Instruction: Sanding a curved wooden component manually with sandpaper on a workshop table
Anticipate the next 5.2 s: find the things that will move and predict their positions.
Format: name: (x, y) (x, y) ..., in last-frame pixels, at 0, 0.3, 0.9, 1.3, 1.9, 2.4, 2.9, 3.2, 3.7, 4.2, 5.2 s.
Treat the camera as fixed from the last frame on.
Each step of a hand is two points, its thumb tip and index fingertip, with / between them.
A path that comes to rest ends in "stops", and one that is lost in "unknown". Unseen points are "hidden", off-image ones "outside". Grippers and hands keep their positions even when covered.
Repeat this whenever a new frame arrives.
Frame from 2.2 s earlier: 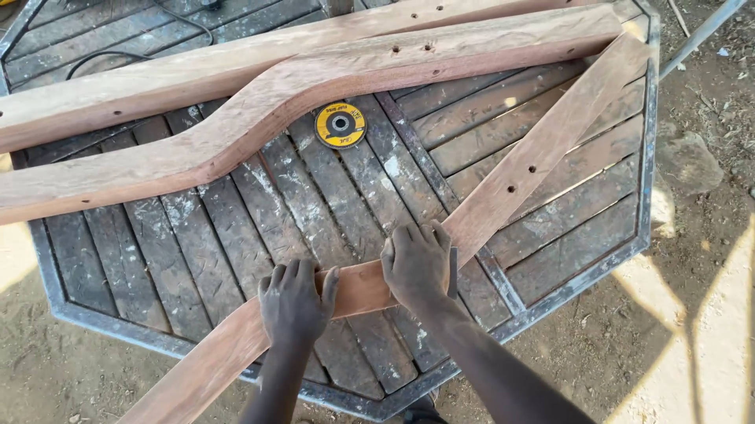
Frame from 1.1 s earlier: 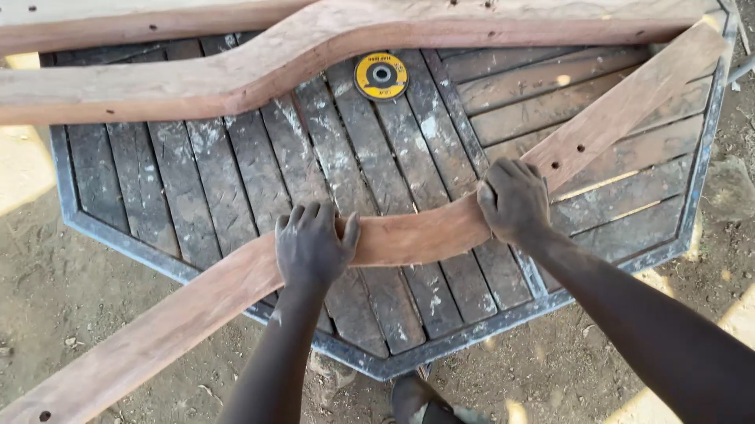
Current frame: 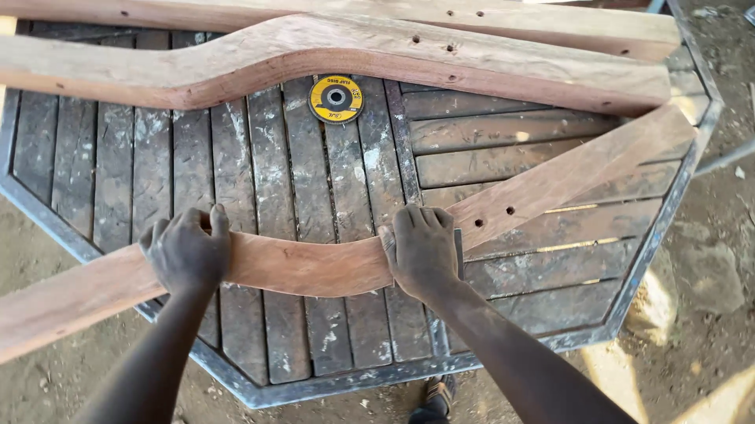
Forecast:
long curved wooden piece: (274, 264) (283, 268) (279, 267) (274, 263) (275, 262) (268, 260) (255, 258) (272, 262) (243, 257) (266, 263) (261, 262)
dark sandpaper piece: (429, 252) (518, 186) (376, 237) (404, 230) (458, 230) (412, 246) (323, 261) (453, 213) (305, 247) (387, 237) (342, 263)
left hand: (222, 210)/(210, 230) (211, 208)/(206, 228) (209, 212)/(204, 229) (214, 213)/(207, 227) (217, 210)/(207, 225) (211, 208)/(204, 224) (209, 212)/(203, 224) stops
right hand: (386, 235)/(399, 232) (500, 170)/(497, 161) (354, 222)/(363, 215) (377, 204)/(391, 192) (433, 210)/(447, 218) (377, 221)/(384, 224) (260, 256)/(276, 255) (424, 190)/(433, 191) (258, 247)/(250, 230) (354, 220)/(373, 209) (321, 253)/(320, 242)

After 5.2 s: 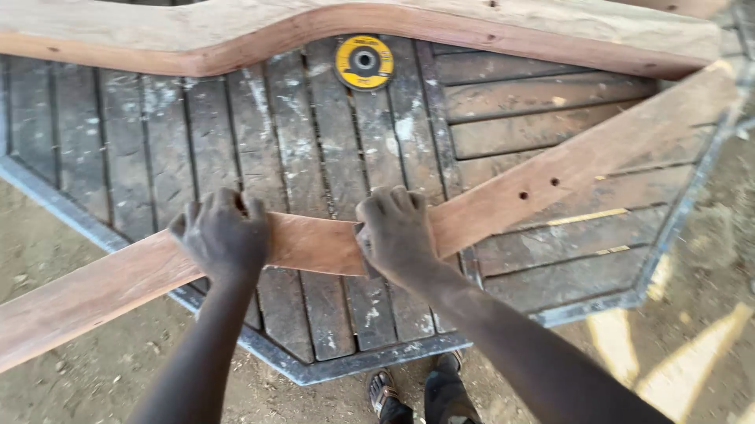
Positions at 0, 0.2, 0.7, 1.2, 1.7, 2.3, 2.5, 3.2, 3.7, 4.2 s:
long curved wooden piece: (304, 243) (310, 243) (307, 242) (310, 242) (324, 243) (372, 249) stops
dark sandpaper piece: (389, 241) (498, 206) (438, 228) (423, 223) (428, 217) (504, 191) (608, 143) (603, 157) (495, 201) (455, 177)
left hand: (248, 195)/(239, 207) (251, 198)/(241, 208) (251, 201)/(242, 205) (245, 199)/(239, 203) (276, 195)/(266, 200) (336, 203)/(323, 214) (343, 202)/(328, 209) (335, 204)/(326, 209) (330, 209)/(322, 211) (326, 208)/(326, 212)
right hand: (366, 231)/(367, 221) (480, 197)/(488, 184) (423, 215)/(422, 207) (392, 203)/(390, 200) (378, 199)/(378, 196) (476, 174)/(483, 163) (599, 119)/(596, 121) (579, 140)/(589, 140) (460, 198)/(469, 191) (401, 181)/(405, 170)

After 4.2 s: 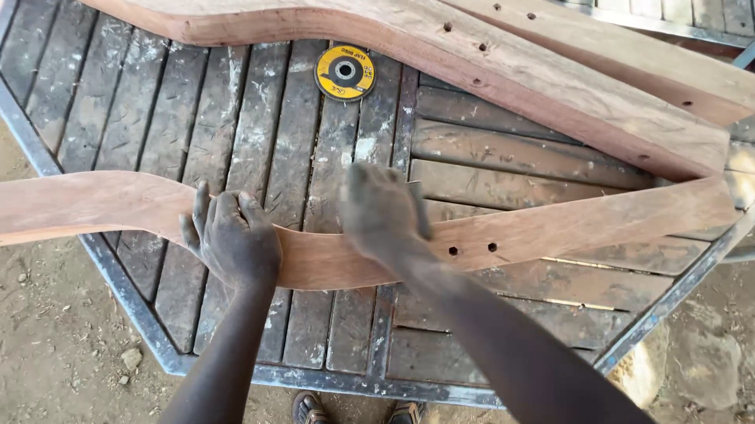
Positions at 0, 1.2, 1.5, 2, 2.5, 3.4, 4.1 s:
long curved wooden piece: (284, 258) (286, 259) (286, 260) (288, 260) (285, 257) (284, 259) (266, 257)
dark sandpaper piece: (399, 211) (583, 223) (371, 249) (544, 237) (537, 238) (452, 230) (442, 223)
left hand: (244, 200)/(245, 204) (244, 198)/(246, 199) (248, 200)/(243, 203) (256, 189)/(250, 202) (253, 185)/(247, 200) (251, 190)/(244, 202) (244, 187)/(253, 202)
right hand: (341, 198)/(349, 189) (547, 189)/(563, 187) (296, 236)/(307, 193) (490, 217)/(512, 185) (499, 216)/(517, 183) (418, 198)/(420, 198) (404, 186)/(400, 180)

